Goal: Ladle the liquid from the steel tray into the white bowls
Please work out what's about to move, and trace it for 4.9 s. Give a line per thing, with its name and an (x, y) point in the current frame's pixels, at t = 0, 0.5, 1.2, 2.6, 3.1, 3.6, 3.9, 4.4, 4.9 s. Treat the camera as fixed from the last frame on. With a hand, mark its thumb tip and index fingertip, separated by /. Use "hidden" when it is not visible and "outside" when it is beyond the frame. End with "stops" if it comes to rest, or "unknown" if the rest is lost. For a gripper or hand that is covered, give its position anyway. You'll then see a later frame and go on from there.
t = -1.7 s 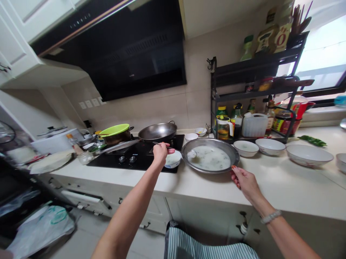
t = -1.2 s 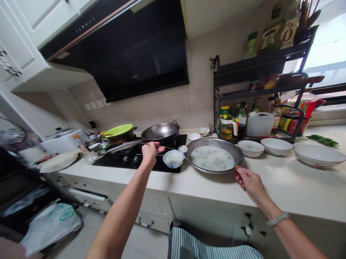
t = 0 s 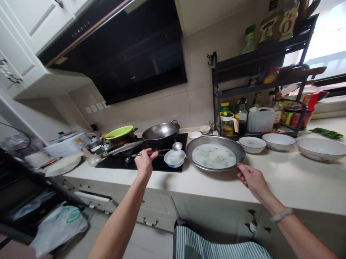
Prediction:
steel ladle: (162, 150) (188, 151) (185, 150) (161, 152) (162, 156) (163, 150) (184, 150) stops
left hand: (147, 150)/(151, 149) (183, 146)/(186, 148) (173, 145)/(177, 146) (147, 147)/(151, 147) (155, 156)/(158, 157) (147, 149)/(150, 149) (172, 144)/(176, 147) (177, 146)/(182, 148) (171, 145)/(176, 146)

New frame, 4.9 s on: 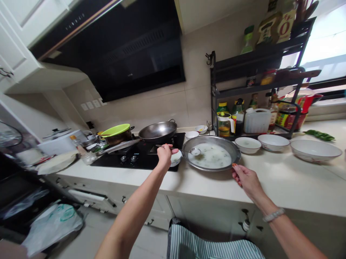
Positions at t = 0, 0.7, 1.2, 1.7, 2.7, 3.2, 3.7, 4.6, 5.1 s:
steel ladle: (182, 150) (180, 150) (167, 149) (157, 152) (183, 151) (184, 154) (181, 151) (175, 151) (157, 152)
left hand: (168, 145)/(172, 145) (164, 145)/(168, 145) (151, 144)/(155, 144) (147, 145)/(151, 148) (174, 144)/(177, 147) (174, 147)/(179, 149) (167, 146)/(172, 146) (159, 145)/(163, 145) (145, 145)/(150, 148)

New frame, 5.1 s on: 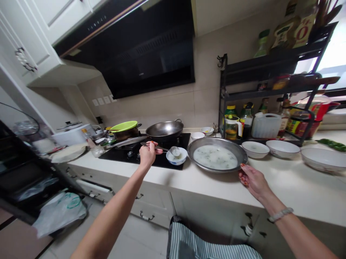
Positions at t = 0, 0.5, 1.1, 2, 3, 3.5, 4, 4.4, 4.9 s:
steel ladle: (164, 149) (163, 150) (191, 151) (188, 151) (169, 146) (165, 150) (166, 147) (189, 152) (187, 152)
left hand: (153, 142)/(157, 145) (156, 148)/(159, 149) (184, 145)/(188, 148) (176, 144)/(180, 146) (156, 140)/(160, 141) (162, 148)/(163, 149) (152, 144)/(156, 144) (182, 144)/(185, 149) (176, 145)/(180, 147)

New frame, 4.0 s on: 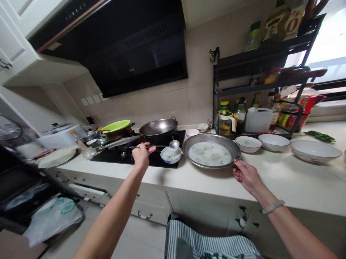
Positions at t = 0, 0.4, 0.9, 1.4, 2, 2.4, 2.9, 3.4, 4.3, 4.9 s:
steel ladle: (160, 146) (183, 150) (181, 150) (181, 148) (179, 148) (162, 144) (159, 148) (164, 145) (182, 148) (182, 147)
left hand: (144, 144)/(149, 143) (176, 143)/(179, 147) (170, 143)/(175, 145) (167, 142)/(172, 143) (165, 141)/(169, 142) (149, 139)/(153, 140) (155, 148)/(157, 148) (149, 142)/(153, 143) (171, 141)/(177, 144) (168, 142)/(172, 143)

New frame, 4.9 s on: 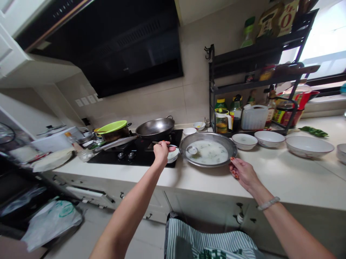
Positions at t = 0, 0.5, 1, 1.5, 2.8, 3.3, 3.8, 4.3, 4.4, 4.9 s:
steel ladle: (178, 147) (168, 144) (155, 148) (152, 149) (177, 149) (177, 148) (176, 148) (158, 145) (156, 146) (156, 149)
left hand: (164, 142)/(169, 143) (153, 140)/(156, 140) (147, 144)/(151, 146) (143, 146)/(147, 148) (164, 143)/(168, 144) (163, 143)/(167, 144) (161, 143)/(166, 143) (143, 139)/(147, 140) (142, 140)/(147, 142) (152, 149)/(154, 149)

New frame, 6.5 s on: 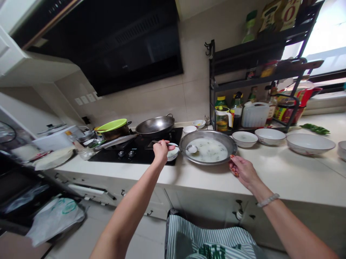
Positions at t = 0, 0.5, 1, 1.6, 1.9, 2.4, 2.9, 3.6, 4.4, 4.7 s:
steel ladle: (178, 146) (178, 146) (159, 143) (153, 146) (154, 145) (182, 148) (178, 147) (177, 146) (155, 145) (155, 147)
left hand: (165, 142)/(169, 141) (164, 141)/(168, 142) (144, 139)/(148, 139) (147, 146)/(151, 146) (139, 141)/(145, 143) (178, 143)/(181, 147) (165, 141)/(170, 142) (162, 141)/(167, 142) (140, 140)/(145, 141) (150, 147)/(153, 148)

